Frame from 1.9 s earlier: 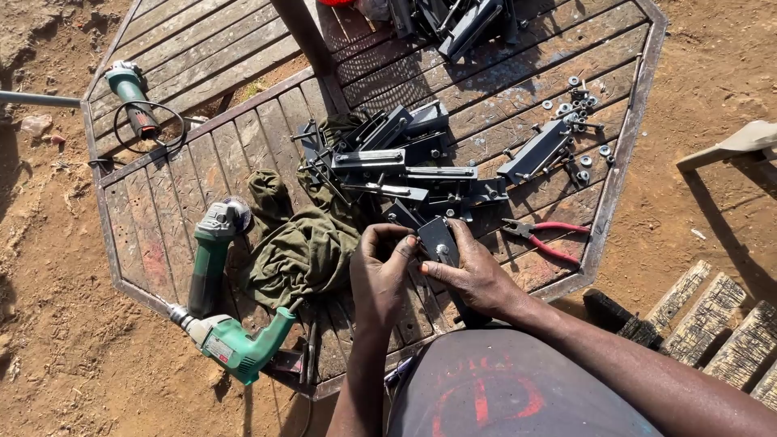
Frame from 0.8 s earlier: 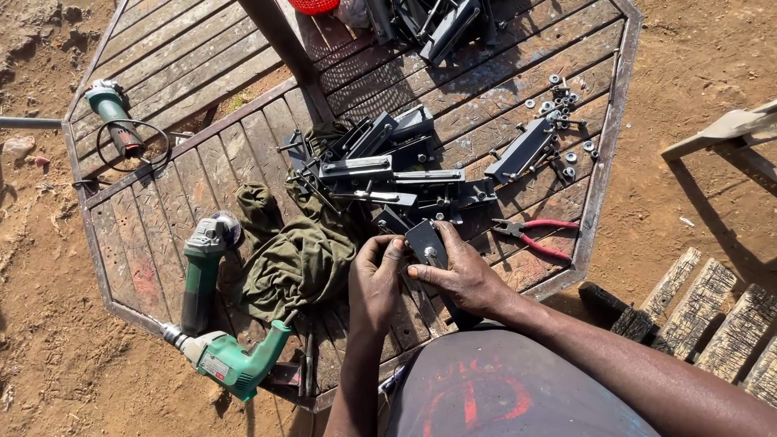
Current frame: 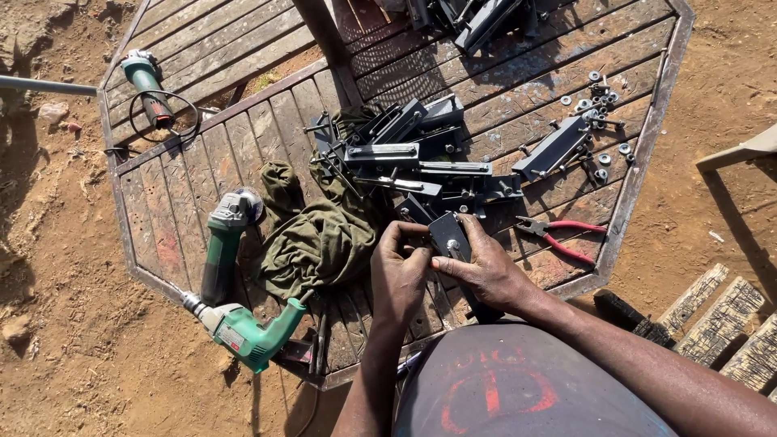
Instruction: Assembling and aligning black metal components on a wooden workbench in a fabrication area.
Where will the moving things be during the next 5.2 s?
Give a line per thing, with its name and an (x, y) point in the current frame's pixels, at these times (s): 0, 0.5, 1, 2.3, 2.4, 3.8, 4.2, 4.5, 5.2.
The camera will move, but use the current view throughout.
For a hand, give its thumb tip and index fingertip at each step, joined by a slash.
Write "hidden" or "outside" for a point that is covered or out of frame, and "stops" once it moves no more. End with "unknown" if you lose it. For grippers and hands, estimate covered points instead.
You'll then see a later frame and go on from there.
black metal bracket with bolts: (460, 262) (463, 258) (505, 223) (487, 216) (488, 217) (494, 213) stops
left hand: (430, 250)/(433, 232) (432, 244)/(431, 228) (423, 269)/(424, 249) (462, 253)/(458, 252) (465, 256)/(458, 251) (457, 260)/(457, 239) (461, 254)/(459, 242) (465, 262)/(465, 242) (470, 258)/(465, 245)
right hand: (430, 262)/(443, 222) (429, 259)/(446, 219) (480, 192)/(498, 190) (453, 187)/(481, 184) (455, 186)/(483, 184) (467, 180)/(488, 184) (471, 180)/(492, 184) (472, 179)/(495, 187) (474, 180)/(496, 189)

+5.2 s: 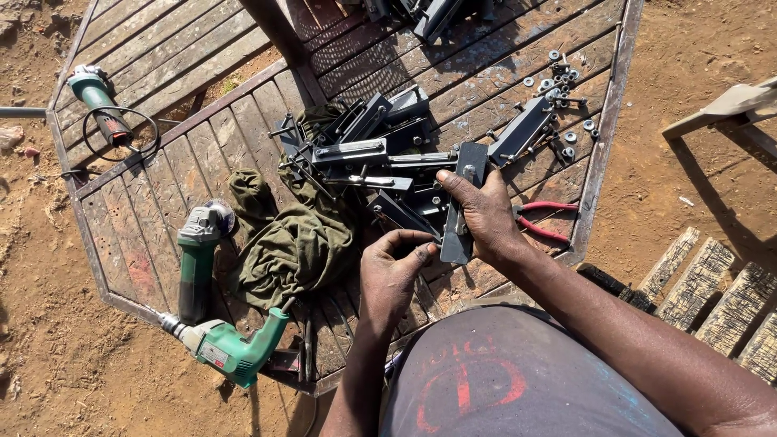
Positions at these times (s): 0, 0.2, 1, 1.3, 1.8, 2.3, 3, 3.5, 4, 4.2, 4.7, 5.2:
black metal bracket with bolts: (464, 204) (464, 203) (467, 202) (469, 202) (468, 205) (465, 206) (465, 206) (462, 205) (460, 209) (463, 209) (465, 216) (469, 227)
left hand: (442, 248)/(436, 235) (441, 243)/(432, 235) (440, 243)/(433, 235) (433, 258)/(438, 237) (433, 246)/(434, 239) (407, 262)/(438, 237) (436, 252)/(437, 249) (435, 252)/(434, 237) (434, 264)/(437, 252) (439, 257)/(441, 254) (435, 275)/(443, 265) (440, 270)/(440, 270)
right hand: (439, 169)/(464, 175) (437, 173)/(462, 173) (441, 174)/(465, 172) (444, 172)/(469, 171) (441, 173)/(462, 171) (440, 179)/(461, 175) (438, 179)/(460, 172) (435, 177)/(457, 171) (432, 183)/(453, 176) (433, 181)/(456, 173) (441, 188)/(461, 182) (442, 195)/(464, 185)

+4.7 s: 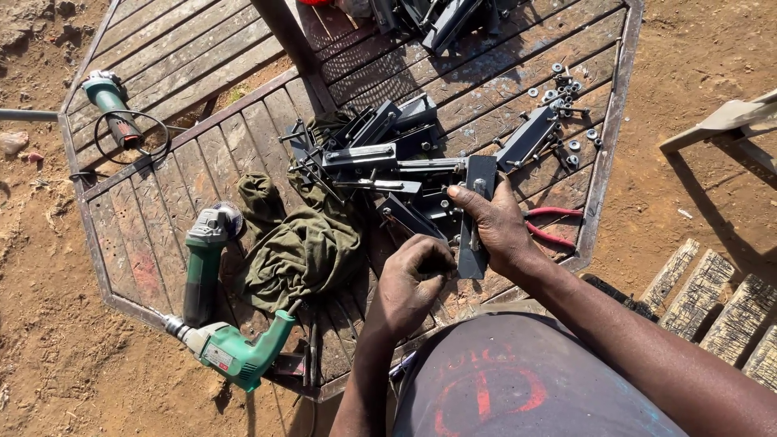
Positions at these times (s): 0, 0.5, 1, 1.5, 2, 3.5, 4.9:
black metal bracket with bolts: (477, 217) (481, 228) (471, 247) (466, 259) (482, 262) hidden hidden
black metal bracket with bolts: (528, 138) (528, 138) (528, 138) (528, 138) (528, 138) (528, 138) (462, 206)
left hand: (448, 275)/(456, 265) (453, 270)/(452, 270) (439, 309)/(442, 280) (417, 325)/(440, 315) (409, 297)/(429, 286) (435, 271)/(451, 257) (405, 165)/(414, 167)
right hand: (452, 190)/(471, 185) (454, 197)/(475, 188) (445, 214)/(464, 202) (437, 234)/(453, 221) (450, 236)/(467, 229) (520, 174)/(535, 168) (458, 151)/(428, 184)

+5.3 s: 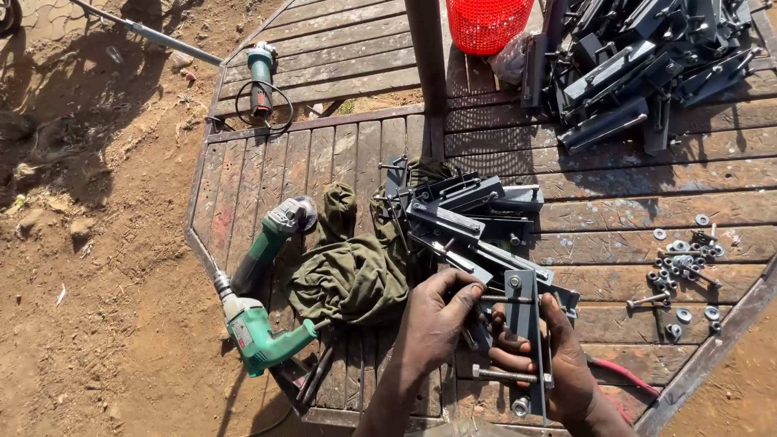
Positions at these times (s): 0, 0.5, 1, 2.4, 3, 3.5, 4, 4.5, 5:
black metal bracket with bolts: (523, 344) (526, 344) (523, 348) (554, 328) (549, 327) (531, 338) (508, 358) (504, 361) (516, 348)
left hand: (479, 285)/(483, 290) (472, 312)/(477, 299) (470, 308)/(477, 301) (502, 360)/(505, 342) (503, 358)/(504, 344) (481, 319)/(485, 309) (474, 314)/(475, 301) (445, 332)/(475, 306) (460, 340)/(466, 341)
right hand: (543, 295)/(492, 313) (546, 295)/(492, 315) (545, 299)/(491, 325) (587, 284)/(530, 300) (581, 283)/(527, 299) (549, 299)/(507, 311) (490, 315)/(484, 327) (487, 318)/(482, 326) (511, 311)/(498, 320)

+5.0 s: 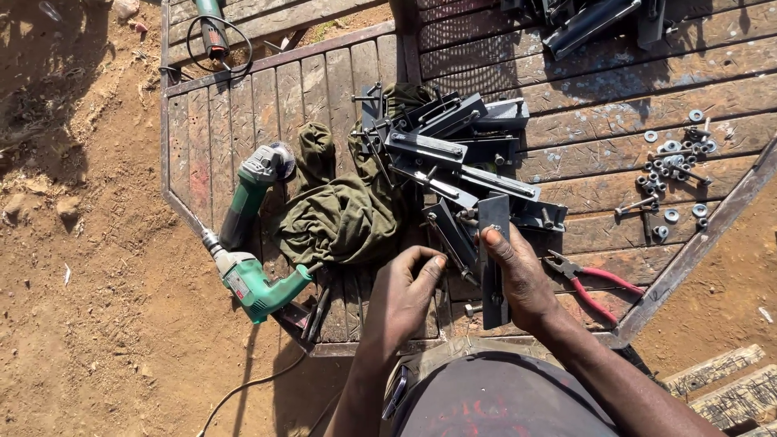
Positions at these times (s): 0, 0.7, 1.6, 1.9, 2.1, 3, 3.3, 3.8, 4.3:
black metal bracket with bolts: (495, 261) (508, 248) (512, 245) (511, 243) (508, 246) (503, 235) (492, 203) outside hidden
black metal bracket with bolts: (371, 110) (371, 110) (371, 110) (371, 110) (371, 110) (371, 110) (371, 110) (371, 110) (372, 128)
left hand: (437, 259)/(444, 261) (453, 279)/(474, 266) (461, 291)/(476, 278) (469, 284)/(472, 272) (459, 300)/(482, 288) (444, 279)/(466, 278) (386, 250)/(396, 242) (365, 247)/(372, 238) (362, 245)/(369, 238)
right hand: (486, 225)/(476, 236) (507, 218)/(499, 229) (510, 215)/(502, 225) (509, 213)/(504, 223) (505, 215)/(500, 227) (500, 201)/(489, 216) (489, 174)/(492, 179) outside (343, 117)/(368, 112)

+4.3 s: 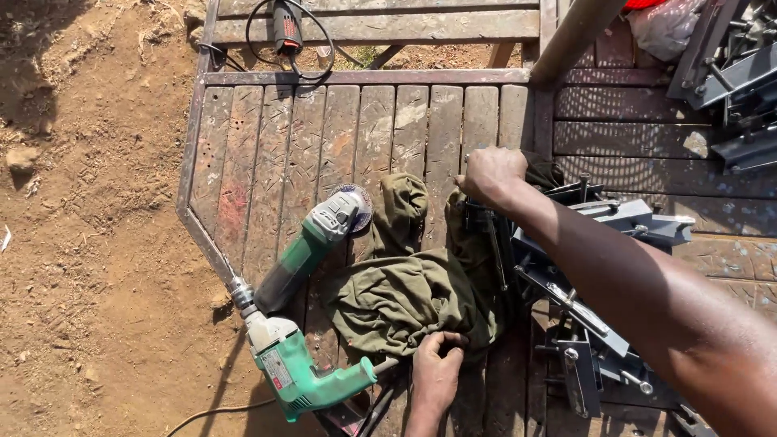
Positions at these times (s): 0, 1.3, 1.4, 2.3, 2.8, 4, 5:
black metal bracket with bolts: (483, 200) (517, 144) (544, 145) (747, 426) outside outside outside
left hand: (456, 352)/(465, 343) (453, 355)/(466, 344) (453, 354)/(465, 345) outside/(706, 427) outside outside outside
right hand: (451, 179)/(483, 180) (528, 132)/(534, 135) (563, 131)/(561, 124) outside/(773, 392) outside outside outside

